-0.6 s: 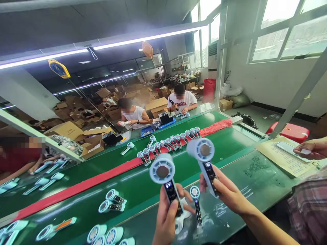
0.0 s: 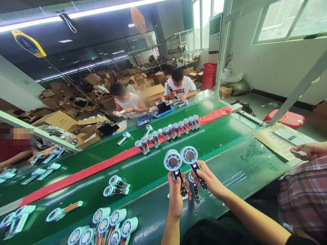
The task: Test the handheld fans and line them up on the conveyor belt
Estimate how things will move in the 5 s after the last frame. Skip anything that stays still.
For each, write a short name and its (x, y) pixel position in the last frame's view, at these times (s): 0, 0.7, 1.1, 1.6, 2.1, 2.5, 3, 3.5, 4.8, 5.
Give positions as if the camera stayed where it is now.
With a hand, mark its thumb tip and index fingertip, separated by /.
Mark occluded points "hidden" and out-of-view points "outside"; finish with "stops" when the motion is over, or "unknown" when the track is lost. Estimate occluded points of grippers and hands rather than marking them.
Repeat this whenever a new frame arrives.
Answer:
light blue handheld fan: (176, 170) (176, 167) (178, 167) (178, 164) (180, 162) (180, 155) (171, 143) (142, 148) (138, 137) (138, 137)
light blue handheld fan: (193, 165) (194, 162) (195, 159) (195, 157) (196, 154) (194, 147) (182, 135) (161, 135) (143, 138) (143, 138)
left hand: (180, 176)/(179, 174) (180, 173)/(179, 172) (181, 171)/(179, 170) (183, 171)/(180, 169) (184, 171)/(185, 168) (181, 162)/(183, 161) (173, 149)/(174, 148) (143, 152)/(145, 151) unknown
right hand: (196, 169)/(193, 166) (197, 166)/(194, 164) (197, 164)/(195, 161) (198, 166)/(193, 159) (199, 164)/(197, 156) (199, 152)/(194, 152) (187, 140)/(183, 141) (164, 137)/(162, 139) (157, 143)/(156, 144) (182, 143)/(183, 145)

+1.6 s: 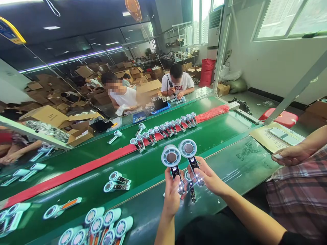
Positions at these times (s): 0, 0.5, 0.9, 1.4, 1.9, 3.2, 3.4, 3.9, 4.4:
light blue handheld fan: (174, 167) (176, 164) (176, 157) (166, 144) (136, 147) (133, 135) (133, 135) hidden hidden
light blue handheld fan: (192, 159) (193, 156) (191, 149) (178, 136) (157, 134) (138, 136) (138, 136) hidden hidden
light blue handheld fan: (191, 185) (191, 185) (191, 185) (191, 185) (191, 185) (191, 185) (191, 185) (192, 182) (194, 173)
left hand: (179, 174)/(176, 171) (180, 173)/(181, 170) (177, 164)/(179, 163) (169, 150)/(170, 148) (138, 151)/(140, 150) unknown
right hand: (195, 168)/(190, 161) (195, 166)/(194, 157) (196, 154)/(191, 153) (183, 140)/(179, 141) (160, 136)/(158, 138) (153, 141)/(151, 143) (179, 142)/(179, 144) (190, 187)/(191, 188) (194, 178)/(192, 175)

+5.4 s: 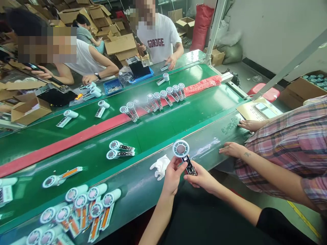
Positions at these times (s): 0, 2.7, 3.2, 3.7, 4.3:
light blue handheld fan: (184, 157) (263, 136) (260, 143) (178, 139) (168, 143)
left hand: (187, 162)/(185, 155) (168, 166)/(171, 166) (170, 166)/(172, 166) (168, 162)/(171, 151) (170, 154)/(169, 140)
right hand: (183, 179)/(186, 170) (218, 139)/(211, 149) (211, 143)/(207, 150) (174, 162)/(168, 147) (171, 159)/(167, 146)

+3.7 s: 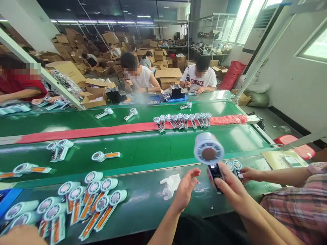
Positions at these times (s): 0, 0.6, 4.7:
light blue handheld fan: (212, 160) (200, 160) hidden
left hand: (195, 178)/(197, 170) (208, 170)/(205, 157) (187, 178)/(187, 178)
right hand: (212, 178)/(206, 163) (203, 176)/(200, 163) unknown

